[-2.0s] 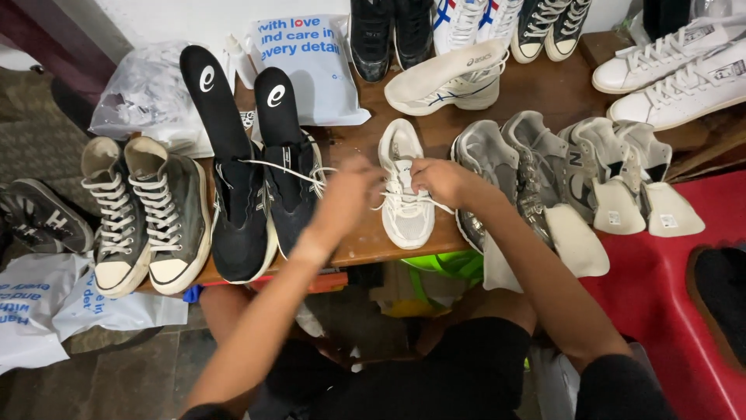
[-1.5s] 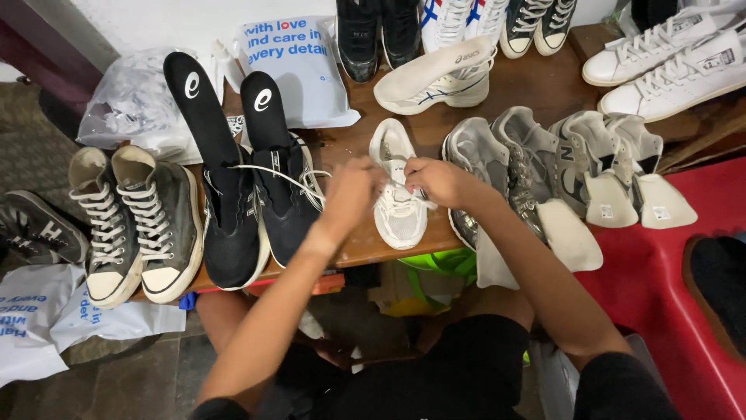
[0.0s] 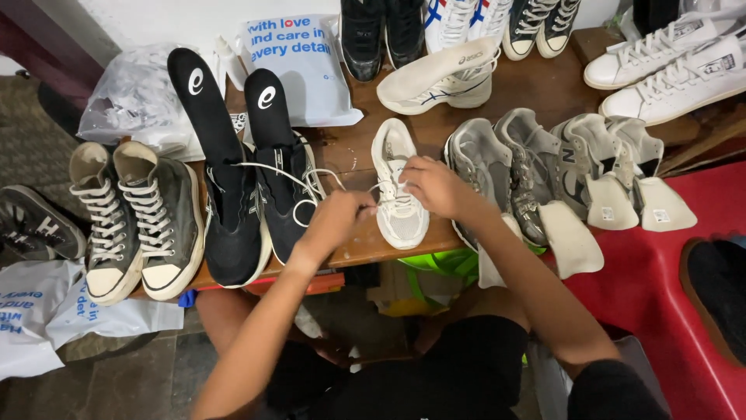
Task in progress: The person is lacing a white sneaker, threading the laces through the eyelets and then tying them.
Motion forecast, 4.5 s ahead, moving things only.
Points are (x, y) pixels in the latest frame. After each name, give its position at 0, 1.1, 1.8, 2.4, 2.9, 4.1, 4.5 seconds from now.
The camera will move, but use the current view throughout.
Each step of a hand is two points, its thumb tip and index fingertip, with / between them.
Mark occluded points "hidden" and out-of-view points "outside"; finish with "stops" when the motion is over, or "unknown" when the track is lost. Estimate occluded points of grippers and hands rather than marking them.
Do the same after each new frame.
left hand: (370, 211)/(373, 213) (359, 215)/(362, 213) (366, 215)/(371, 215) (363, 214)/(369, 214) (362, 211)/(367, 213) (362, 217)/(368, 216) (357, 224)/(360, 223)
right hand: (405, 188)/(404, 189) (438, 105)/(432, 103) (336, 131)/(324, 135) (343, 130)/(332, 135) (358, 124)/(345, 130) (327, 147)/(311, 148) (368, 163)/(352, 150)

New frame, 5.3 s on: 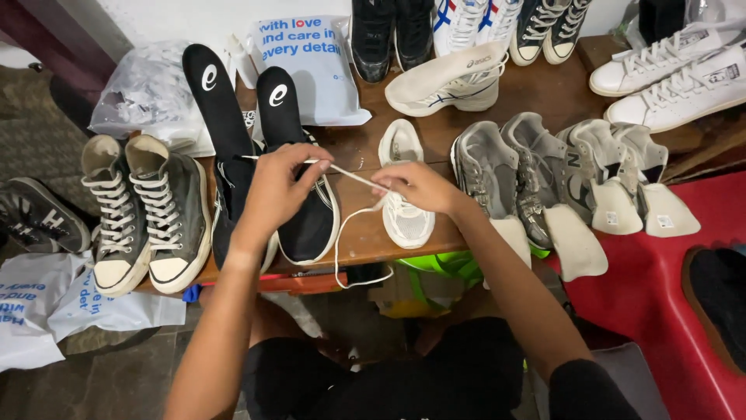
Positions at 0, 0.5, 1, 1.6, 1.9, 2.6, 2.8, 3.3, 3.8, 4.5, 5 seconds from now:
white shoelace: (385, 190) (389, 186) (389, 179) (389, 189) (383, 190) (388, 195) (391, 195) (397, 197) stops
left hand: (324, 166)/(332, 160) (339, 157)/(350, 155) (359, 158)/(369, 152) (373, 155)/(359, 163) (335, 162)/(323, 178) (371, 187)/(373, 168) (386, 190)/(389, 186) (388, 195)/(388, 195) (389, 197)/(389, 199) (393, 188)/(407, 171) (387, 185)/(398, 178)
right hand: (384, 185)/(368, 185) (412, 186)/(400, 191) (395, 175)/(379, 174) (344, 185)/(334, 167) (367, 184)/(363, 185) (389, 185)/(385, 179) (394, 188)/(393, 175) (409, 189)/(407, 186) (407, 194)/(403, 190) (410, 191)/(411, 190) (417, 184)/(419, 187)

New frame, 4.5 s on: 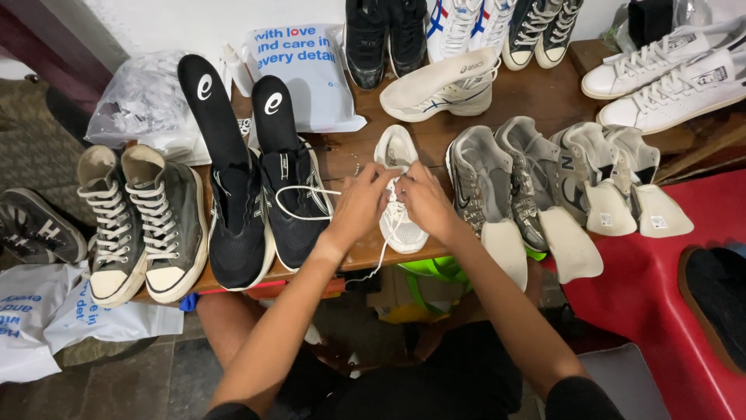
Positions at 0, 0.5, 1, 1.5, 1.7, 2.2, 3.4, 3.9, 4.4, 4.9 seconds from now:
white mesh sneaker: (401, 190) (399, 189) (401, 190) (401, 190) (401, 191) (381, 195) stops
white shoelace: (392, 204) (391, 199) (401, 192) (401, 191) (402, 195) (385, 194) (387, 198) (389, 194) (393, 195) (390, 183)
left hand: (384, 192)/(398, 176) (378, 190)/(389, 182) (375, 190)/(387, 186) (378, 191)/(392, 188) (376, 198)/(390, 191) (356, 201)/(368, 198) (361, 198)/(373, 192) (359, 198)/(372, 193) (375, 196)/(376, 197) (398, 190)/(393, 183)
right hand: (402, 195)/(403, 194) (409, 188)/(411, 191) (496, 161)/(491, 159) (456, 178)/(451, 159) (420, 196)/(420, 189) (418, 178)/(424, 182) (398, 201)/(397, 195) (404, 191)/(407, 194) (409, 192)/(408, 193) (393, 164)/(392, 156)

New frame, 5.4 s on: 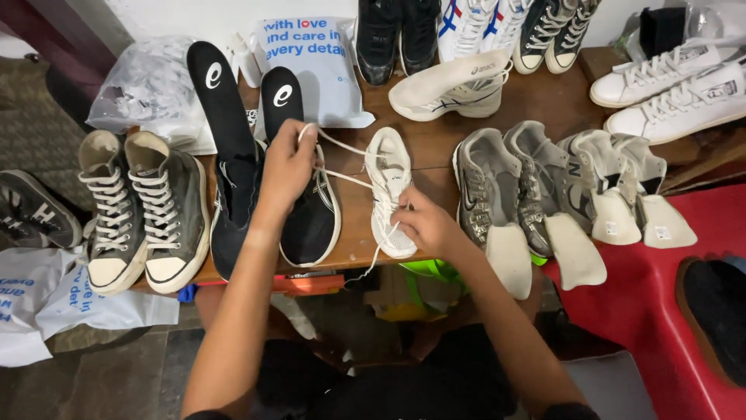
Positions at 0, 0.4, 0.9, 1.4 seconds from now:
white shoelace: (379, 191) (387, 193) (404, 201) (407, 204)
left hand: (311, 132)/(318, 140) (271, 183)/(263, 169) (368, 190)/(376, 179) (392, 204)/(401, 192)
right hand: (405, 224)/(393, 221) (448, 170)/(444, 169) (622, 103)/(617, 92) outside/(742, 102)

